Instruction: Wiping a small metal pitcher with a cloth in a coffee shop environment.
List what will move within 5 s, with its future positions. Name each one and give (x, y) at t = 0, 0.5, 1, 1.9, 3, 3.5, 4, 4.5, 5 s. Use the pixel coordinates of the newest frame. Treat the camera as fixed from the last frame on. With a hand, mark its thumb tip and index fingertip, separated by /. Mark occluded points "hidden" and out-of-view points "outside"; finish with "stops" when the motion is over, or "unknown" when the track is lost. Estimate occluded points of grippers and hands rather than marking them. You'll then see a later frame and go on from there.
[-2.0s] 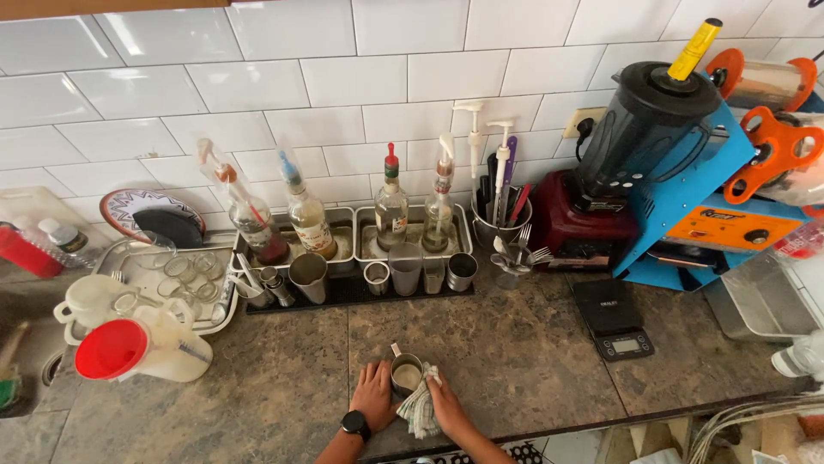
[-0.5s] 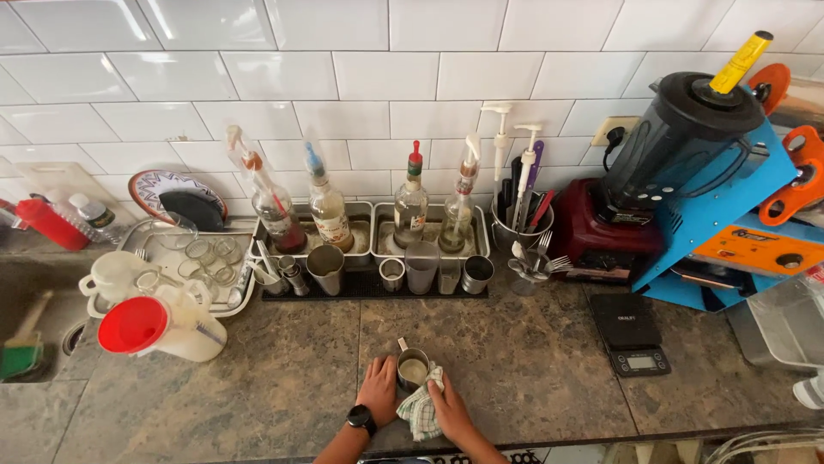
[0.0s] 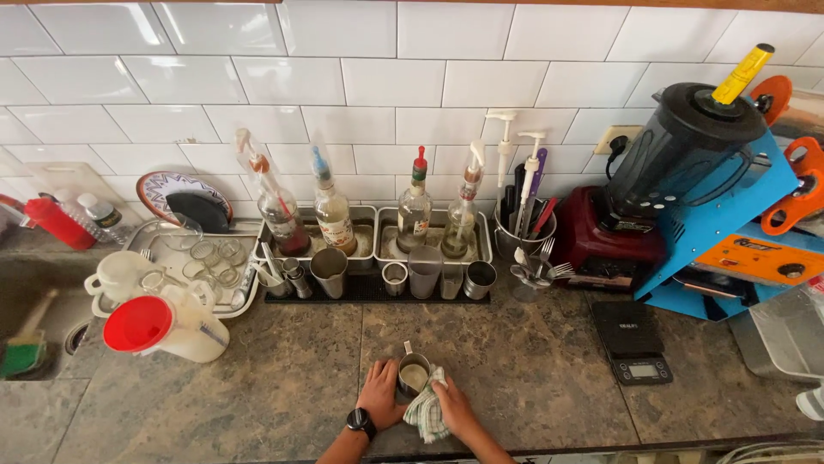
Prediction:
right hand: (436, 382)/(429, 382) (437, 386)/(430, 378) (442, 386)/(433, 383) (439, 385)/(433, 380) (434, 380)/(431, 368) (434, 383)/(429, 370) (430, 390)/(436, 371) (425, 391)/(434, 365) (424, 397)/(429, 378)

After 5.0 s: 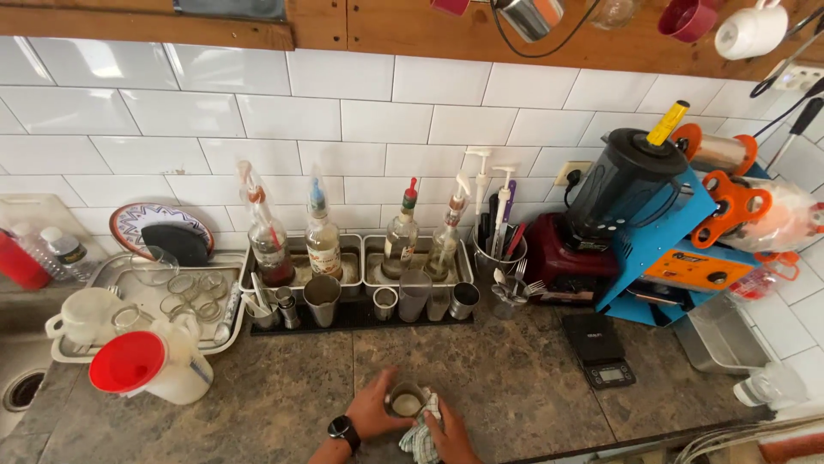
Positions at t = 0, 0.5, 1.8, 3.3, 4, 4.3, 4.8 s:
small metal pitcher: (406, 401) (385, 426) (371, 422) (399, 423) (420, 415) (416, 407) (418, 414)
green and white checked cloth: (422, 433) (418, 449) (397, 438) (423, 423) (448, 430) (444, 408) (447, 412)
left hand: (414, 423)/(399, 366) (393, 428)/(383, 402) (352, 410)/(348, 403) (390, 403)/(406, 416) (418, 412)/(397, 396) (410, 406)/(393, 393) (411, 409)/(396, 402)
right hand: (426, 414)/(427, 395) (410, 418)/(425, 440) (409, 410)/(395, 412) (408, 435)/(419, 391) (453, 393)/(428, 396) (424, 414)/(430, 380) (428, 420)/(433, 385)

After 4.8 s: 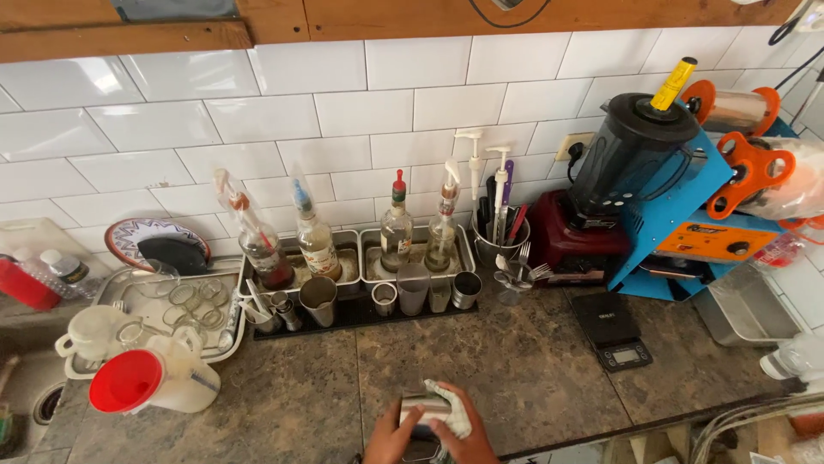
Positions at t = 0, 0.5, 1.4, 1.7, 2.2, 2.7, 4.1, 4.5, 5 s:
small metal pitcher: (424, 414) (424, 400) (421, 419) (427, 420) (430, 422) (426, 431) (427, 442) stops
green and white checked cloth: (451, 412) (456, 422) (447, 427) (452, 425) (458, 424) (454, 426) (456, 435) stops
left hand: (417, 409)/(403, 401) (423, 413)/(408, 398) (426, 423)/(412, 397) (432, 422)/(415, 391) (435, 422)/(417, 392) (432, 425)/(423, 400) (436, 433)/(426, 425) stops
right hand: (431, 422)/(436, 385) (458, 400)/(451, 384) (444, 426)/(449, 396) (450, 427)/(450, 401) (452, 427)/(461, 403) (450, 432)/(447, 406) (458, 451)/(449, 442) (450, 445)/(447, 438) (448, 447)/(449, 448)

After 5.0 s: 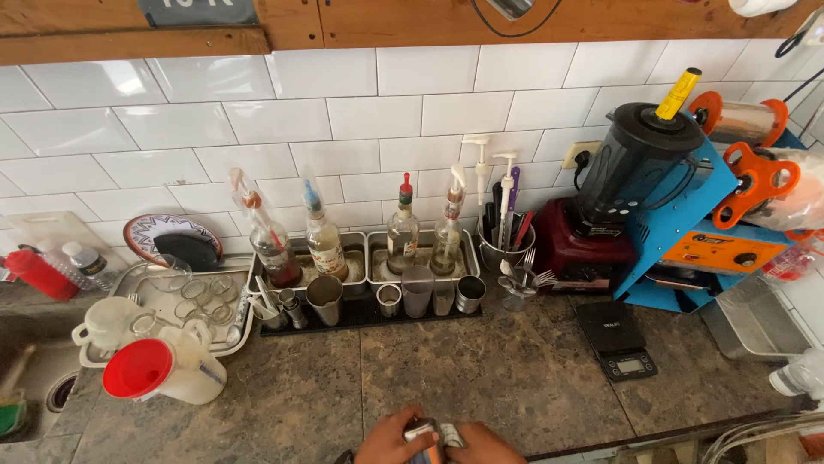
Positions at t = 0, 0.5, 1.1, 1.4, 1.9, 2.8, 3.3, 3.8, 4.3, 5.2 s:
small metal pitcher: (425, 442) (423, 443) (422, 451) (422, 454) (407, 449) outside outside (410, 456) (416, 456) (420, 457)
green and white checked cloth: (451, 437) (450, 434) (449, 434) (450, 439) (439, 440) (417, 463) (474, 442) (482, 437) (448, 443) (447, 447)
left hand: (432, 436)/(425, 428) (432, 433)/(424, 423) (427, 430)/(420, 426) (427, 433)/(419, 429) (412, 439)/(407, 429) (384, 456)/(387, 449) (395, 449)/(397, 448) (409, 433)/(410, 433) (421, 442)/(419, 437) (427, 451)/(418, 443)
right hand: (447, 451)/(448, 452) (454, 452)/(438, 423) (449, 449)/(446, 437) (446, 450)/(450, 450) (440, 451)/(443, 450) outside/(412, 447) (501, 411)/(478, 414) (503, 419)/(478, 406) (459, 441)/(450, 444) (446, 449)/(438, 456)

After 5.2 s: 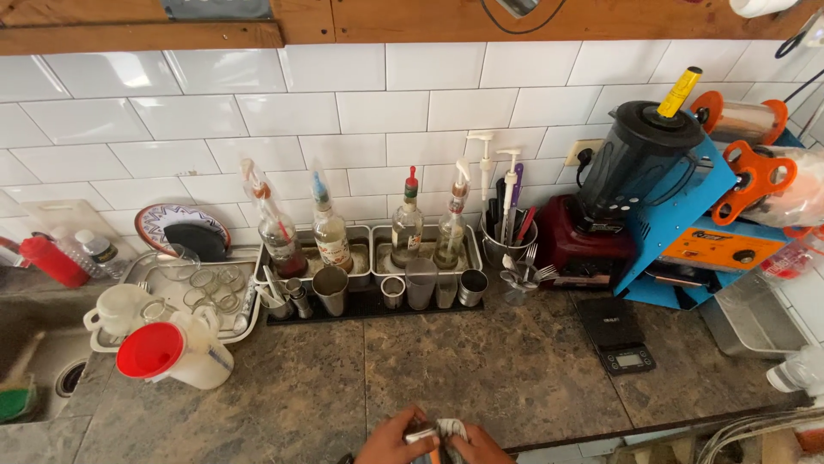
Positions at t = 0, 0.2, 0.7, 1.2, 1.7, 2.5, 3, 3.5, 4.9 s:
right hand: (451, 437)/(444, 444) (448, 427)/(440, 436) (451, 429)/(450, 449) (449, 428)/(451, 446) (457, 433)/(476, 452) (450, 426)/(456, 447) (451, 427)/(466, 449) (447, 424)/(453, 443) (454, 424)/(450, 433)

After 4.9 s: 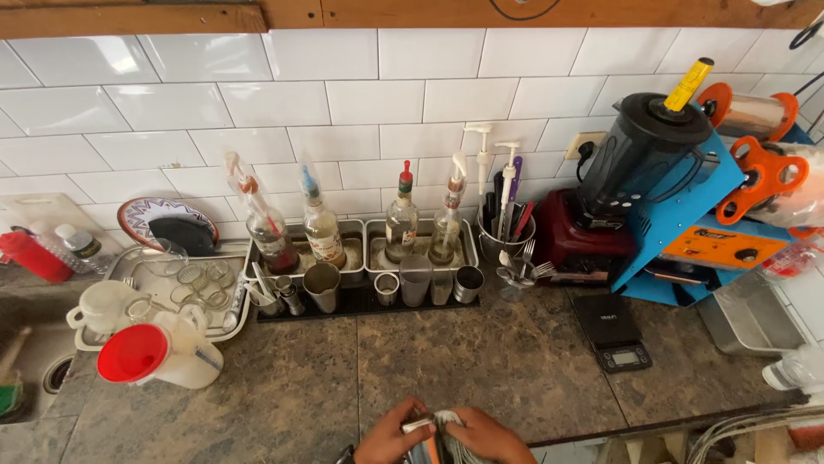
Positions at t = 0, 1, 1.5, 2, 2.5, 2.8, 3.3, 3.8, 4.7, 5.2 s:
small metal pitcher: (421, 441) (421, 438) (420, 436) (419, 434) (420, 432) (419, 426) (424, 413) (423, 417) (434, 410) (430, 386)
green and white checked cloth: (452, 434) (451, 433) (449, 431) (449, 430) (450, 428) (456, 428) (462, 430) (463, 436) (459, 407) (449, 413)
left hand: (430, 427)/(426, 416) (430, 424)/(426, 418) (428, 419)/(424, 415) (426, 414)/(430, 410) (424, 413)/(427, 407) (415, 402)/(419, 392) (414, 397)/(414, 384) (409, 395)/(415, 382) (432, 432)/(417, 394) (429, 403)/(408, 398)
right hand: (450, 425)/(445, 434) (452, 422)/(448, 434) (448, 422)/(444, 432) (448, 419)/(442, 426) (446, 416)/(454, 432) (453, 418)/(456, 429) (456, 410)/(465, 430) (463, 415)/(458, 426) (471, 384)/(448, 363) (454, 393)/(455, 368)

